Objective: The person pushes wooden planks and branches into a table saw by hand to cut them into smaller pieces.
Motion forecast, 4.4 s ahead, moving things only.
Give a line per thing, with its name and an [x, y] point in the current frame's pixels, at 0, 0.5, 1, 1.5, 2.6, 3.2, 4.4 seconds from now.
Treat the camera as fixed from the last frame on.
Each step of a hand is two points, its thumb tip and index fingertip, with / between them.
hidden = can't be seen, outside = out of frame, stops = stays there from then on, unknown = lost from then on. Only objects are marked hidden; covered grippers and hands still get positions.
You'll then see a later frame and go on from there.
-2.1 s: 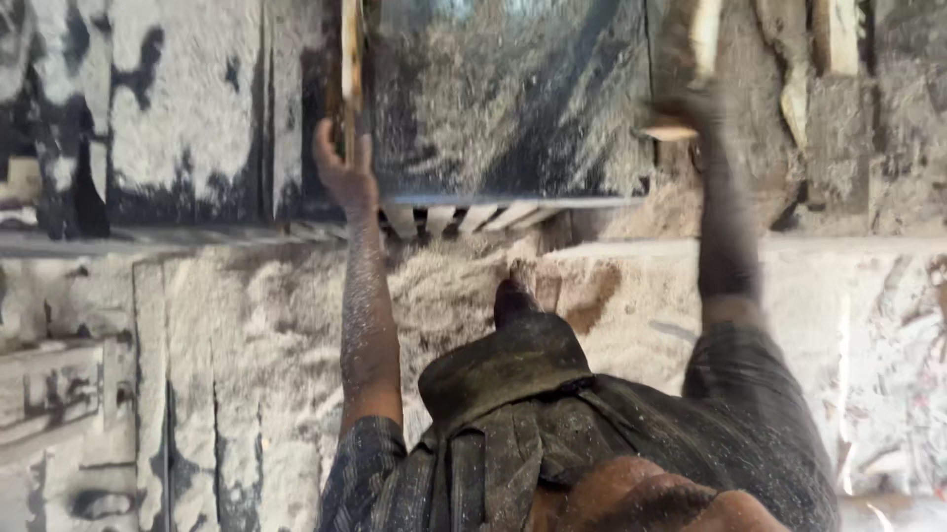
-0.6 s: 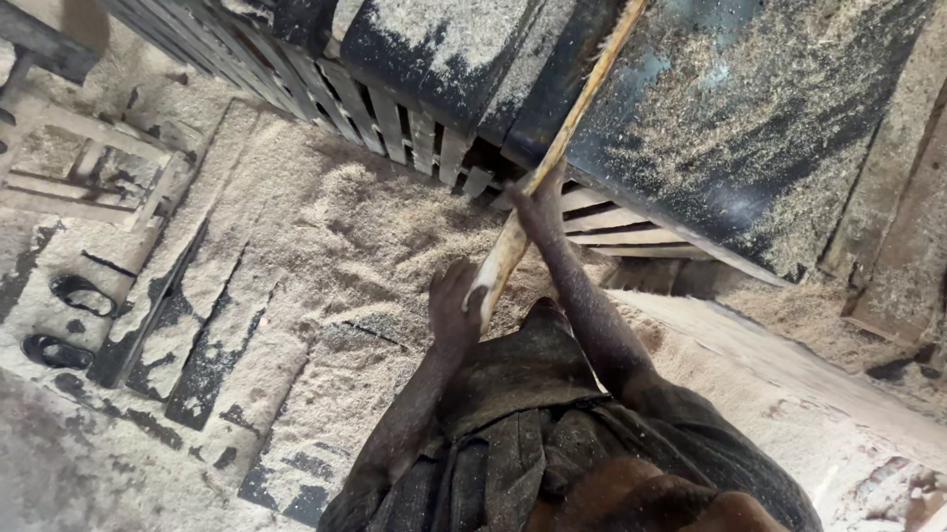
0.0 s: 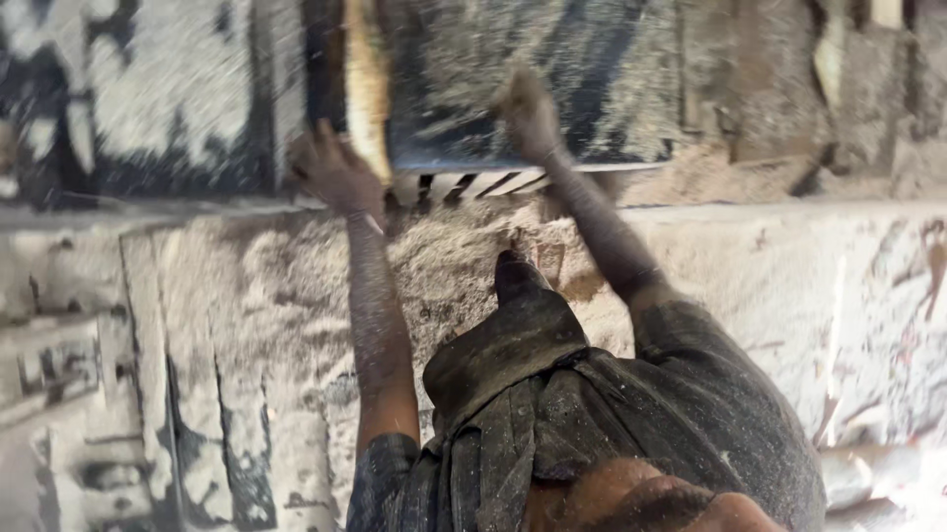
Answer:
pale yellow wood strip: [367, 81] [360, 39] hidden hidden hidden hidden hidden
rough-edged pale wood slab: [832, 52] [835, 10] [561, 103] [405, 190] [345, 78] [316, 79] hidden
pale plank with brown bark edge: [885, 13] [885, 13] [885, 13] [885, 13] [885, 13] [680, 22] [360, 194]
left hand: [346, 135]/[314, 114] [346, 192]/[313, 180] [478, 308]/[459, 284] [424, 380]/[413, 357] [354, 180]/[330, 167] [457, 254]/[429, 236] [414, 341]/[374, 310]
right hand: [529, 73]/[514, 64] outside [497, 265]/[502, 247] [390, 267]/[413, 204] [618, 73]/[628, 57] [698, 14]/outside [360, 231]/[385, 158]

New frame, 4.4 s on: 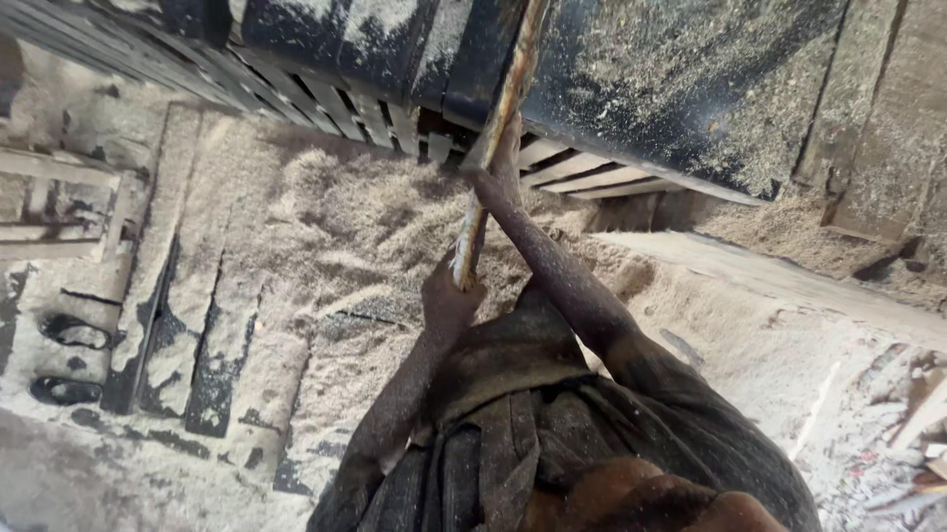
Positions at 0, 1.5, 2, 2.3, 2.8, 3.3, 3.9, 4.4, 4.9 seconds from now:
pale plank with brown bark edge: [500, 130] outside outside hidden hidden hidden hidden hidden hidden
thin strip with mottled bark edge: hidden hidden [830, 80] [670, 143] [474, 127] [477, 21] [488, 20] hidden hidden
left hand: [485, 290]/[456, 248] [401, 167]/[391, 148] [548, 191]/[549, 182] [589, 276]/[576, 248] [450, 306]/[435, 263] [459, 163]/[420, 117] [485, 106]/[423, 55] [886, 364]/[874, 300] outside

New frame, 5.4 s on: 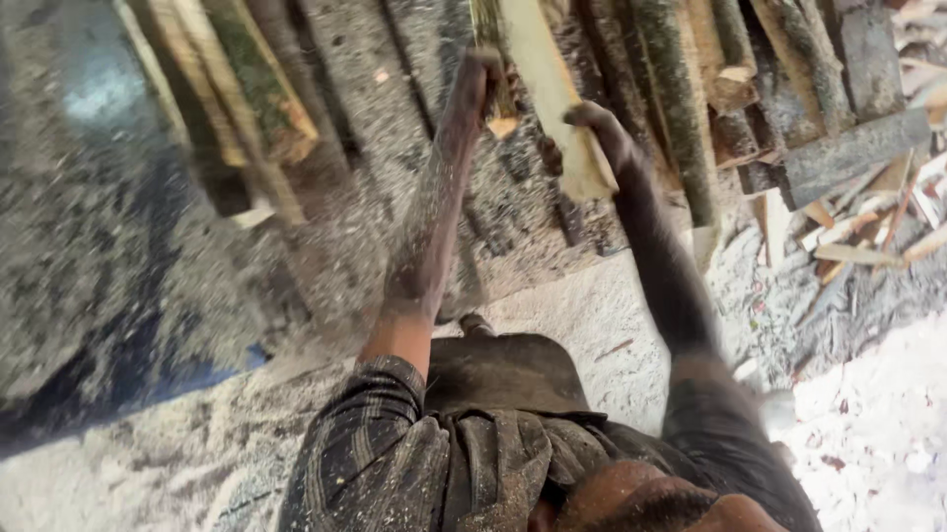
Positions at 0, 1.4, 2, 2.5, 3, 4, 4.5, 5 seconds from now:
flat whitish plank: [547, 86] [52, 325] stops
half-round bark-covered log: hidden hidden [582, 22] [209, 159] [145, 115] stops
bunch of dark mossy slabs: [673, 103] [673, 103] [673, 103] [673, 103] [673, 103] [639, 27] [455, 127] [380, 196]
left hand: [485, 55]/[484, 80] [532, 120]/[503, 94] [467, 117]/[447, 97] [378, 265]/[320, 225] [544, 149]/[512, 115] [610, 9]/[596, 17] [443, 85]/[432, 66] [393, 291]/[378, 280]
right hand: [559, 127]/[541, 133] [549, 14]/outside outside [271, 194]/[234, 161] [697, 17]/outside [666, 29]/[666, 42] [469, 134]/[480, 114] [426, 313]/[430, 282]

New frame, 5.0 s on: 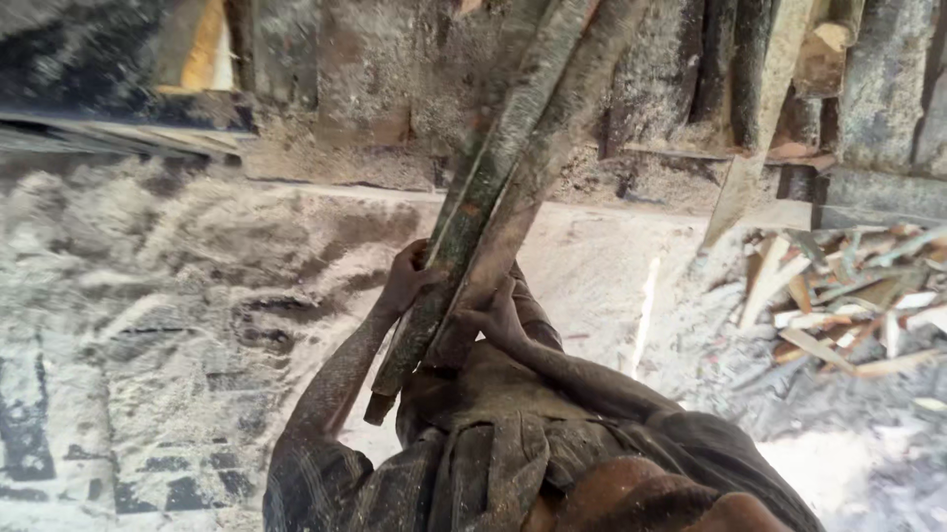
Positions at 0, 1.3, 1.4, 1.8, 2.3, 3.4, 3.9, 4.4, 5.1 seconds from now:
bunch of dark mossy slabs: [500, 177] [419, 85] [419, 85] [419, 85] [419, 85] hidden hidden hidden hidden
bunch of dark and pale wood strips: [777, 81] [721, 149] [733, 145] [701, 179] [623, 232] [438, 10] stops
grey bark slab with reddish edge: hidden hidden hidden [854, 182] [854, 182] [854, 182] [767, 139] [763, 141] [590, 133]
tan slab with bark back: hidden hidden hidden hidden hidden hidden [782, 209] [831, 138] [712, 88]
left hand: [445, 264]/[434, 242] [714, 138]/[669, 106] [722, 140]/[683, 107] [690, 226]/[670, 169] [596, 327]/[591, 279] [698, 214]/[695, 150] [743, 175]/[758, 111] [795, 137]/[761, 58] [604, 171]/[607, 95]
right hand: [460, 307]/[481, 282] [748, 142]/[740, 144] [749, 137]/[762, 136] [696, 202]/[694, 193] [635, 297]/[640, 249] [810, 85]/[851, 74] [906, 120]/outside [764, 164]/[862, 122] [696, 158]/[679, 146]

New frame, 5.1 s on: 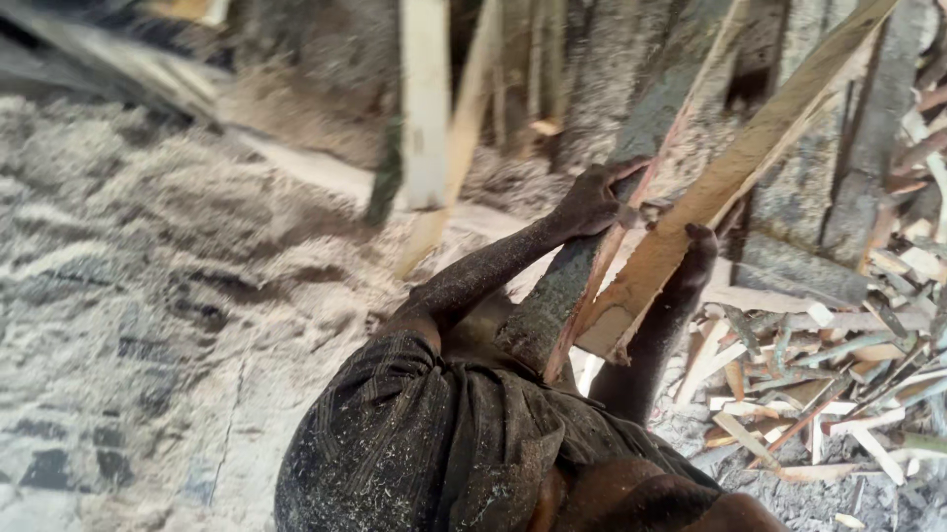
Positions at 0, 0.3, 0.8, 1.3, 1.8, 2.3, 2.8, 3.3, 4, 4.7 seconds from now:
bark slab with orange edge: [391, 6] [391, 6] [391, 6] [391, 6] [391, 6] [391, 6] [391, 6] [391, 6] [214, 35] outside
grey bark slab with reddish edge: [629, 185] [553, 116] [561, 85] [635, 183] [686, 282] hidden hidden hidden hidden hidden
tan slab with bark back: [725, 177] [639, 116] [630, 21] [630, 21] hidden hidden hidden hidden hidden hidden
greenish bark slab with orange tip: hidden hidden hidden [448, 4] [398, 126] [279, 84] outside outside hidden hidden
left hand: [627, 222]/[643, 159] [576, 128]/[595, 70] [409, 4]/outside [469, 16]/[449, 1] [371, 230]/[341, 188] [263, 207]/[250, 166] [295, 84]/[256, 26] outside [263, 270]/[273, 240] [230, 121]/[232, 89]
right hand: [702, 232]/[688, 219] [640, 138]/[627, 131] [544, 68]/[595, 11] [607, 191]/[653, 159] [353, 140]/[428, 112] [228, 136]/[284, 99] [286, 17]/outside [424, 29]/[478, 19] [238, 235]/[291, 188] [256, 50]/[312, 25]

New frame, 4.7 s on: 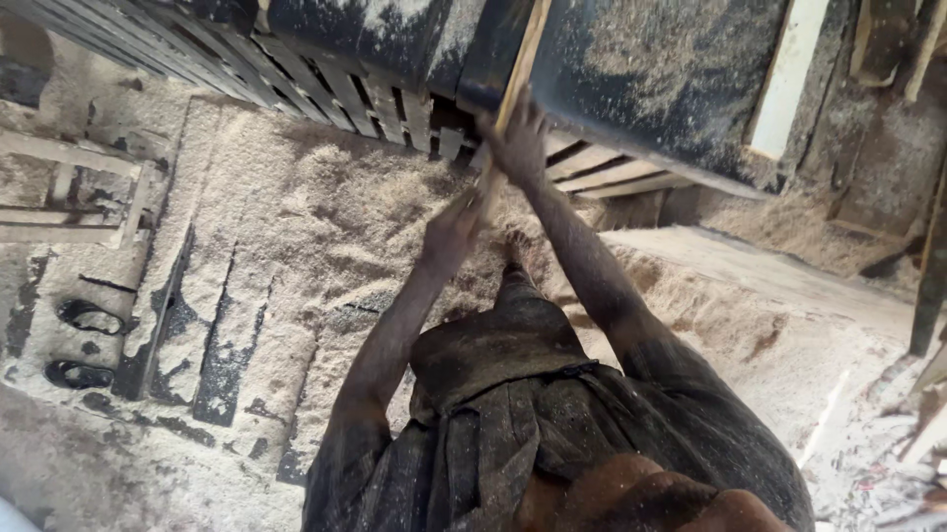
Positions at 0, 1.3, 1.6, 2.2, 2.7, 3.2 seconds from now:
flat whitish plank: [789, 77] [565, 167] [493, 187] [499, 77] [477, 25] [496, 7]
left hand: [485, 220]/[483, 189] [485, 296]/[496, 291] [453, 321]/[471, 317] [462, 215]/[442, 185] [500, 87]/[445, 25] [505, 87]/[446, 29]
right hand: [482, 134]/[530, 93] [516, 280]/[540, 257] [442, 275]/[494, 226] [470, 83]/[513, 65] [489, 101]/[507, 54] [786, 65]/[849, 39]

